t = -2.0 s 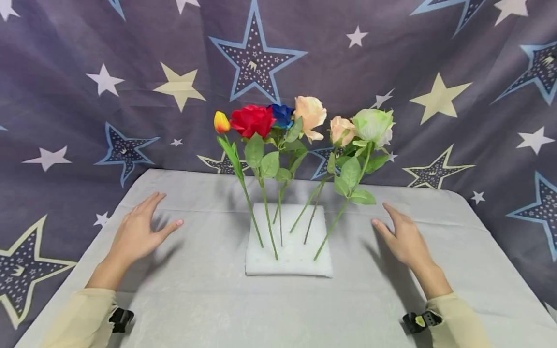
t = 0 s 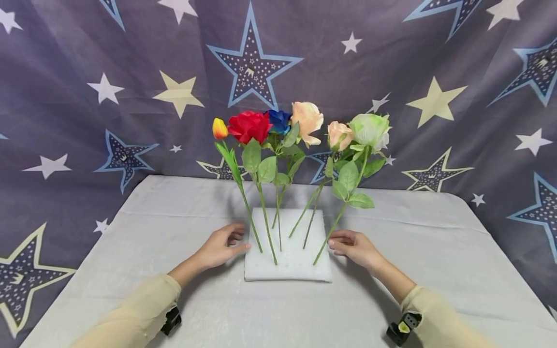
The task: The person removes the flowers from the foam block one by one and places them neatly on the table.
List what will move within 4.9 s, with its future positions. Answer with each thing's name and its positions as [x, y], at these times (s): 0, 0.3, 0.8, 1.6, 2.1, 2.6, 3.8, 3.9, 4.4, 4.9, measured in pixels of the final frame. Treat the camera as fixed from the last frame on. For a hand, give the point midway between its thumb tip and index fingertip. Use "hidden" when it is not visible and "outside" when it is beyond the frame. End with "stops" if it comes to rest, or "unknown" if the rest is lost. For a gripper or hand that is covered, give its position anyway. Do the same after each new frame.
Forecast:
white foam block with flowers: [287, 246] [287, 247] [284, 246] [266, 246] [253, 246] [239, 245] [228, 240] stops
pale green rose: [355, 187] [356, 186] [349, 188] [329, 187] [309, 185] [290, 184] [281, 183] stops
small peach rose: [324, 183] [324, 182] [319, 184] [301, 185] [282, 183] [268, 182] [258, 179] stops
white rose: [329, 177] [330, 177] [323, 178] [305, 177] [288, 176] [272, 175] [263, 173] stops
left hand: [241, 235] [247, 240] [245, 240] [228, 240] [214, 240] [200, 238] [191, 235] [189, 234] [188, 234] [192, 239]
right hand: [324, 238] [320, 242] [317, 245] [298, 245] [285, 243] [272, 242] [261, 240] [260, 239] [261, 240] [269, 234]

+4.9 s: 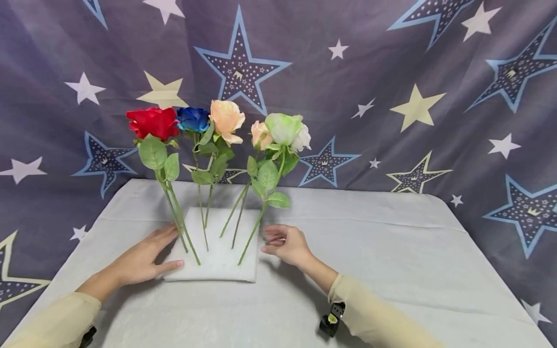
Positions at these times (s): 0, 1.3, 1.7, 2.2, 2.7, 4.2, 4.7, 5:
right hand: [258, 238] [262, 225] [261, 220] [264, 211] [258, 208] [255, 222] stops

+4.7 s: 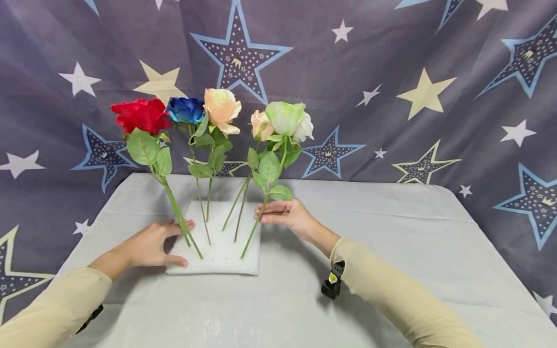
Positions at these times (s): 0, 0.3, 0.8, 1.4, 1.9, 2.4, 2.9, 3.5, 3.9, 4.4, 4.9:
pale green rose: [273, 180] [274, 179] [273, 180] [276, 178] [275, 177] [276, 179] [286, 187] [307, 195] [330, 194] [357, 191] [376, 199]
right hand: [254, 215] [253, 214] [253, 215] [254, 212] [254, 211] [261, 218] [276, 228] [298, 237] [319, 235] [346, 228] [369, 227]

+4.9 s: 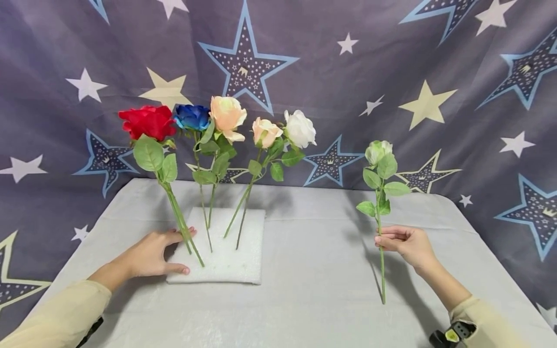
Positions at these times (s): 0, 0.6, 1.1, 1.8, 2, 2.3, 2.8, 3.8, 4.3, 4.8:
pale green rose: [379, 207] [392, 213] [411, 222] [401, 235] stops
right hand: [372, 235] [385, 238] [403, 246] [399, 253] [400, 253] [400, 250] [396, 249] [346, 206] [299, 205] [265, 207]

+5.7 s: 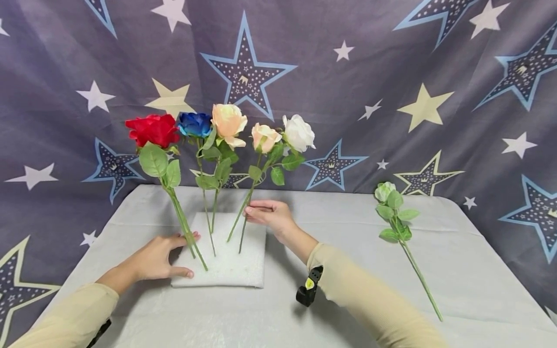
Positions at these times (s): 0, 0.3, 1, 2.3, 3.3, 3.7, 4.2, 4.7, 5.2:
small peach rose: [253, 186] [257, 187] [269, 181] [338, 204] [377, 226] [378, 230] [379, 234] stops
right hand: [243, 207] [243, 206] [255, 201] [327, 222] [367, 229] [368, 233] [371, 235] [373, 229] [337, 217]

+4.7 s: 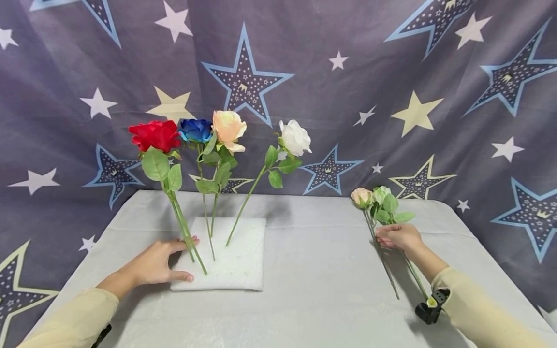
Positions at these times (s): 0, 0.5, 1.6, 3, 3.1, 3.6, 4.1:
white rose: [259, 178] [259, 178] [259, 178] [257, 183] [256, 183] [234, 175] [230, 171]
right hand: [369, 231] [335, 220] [256, 197] [238, 205] [237, 204] [226, 200] [219, 200]

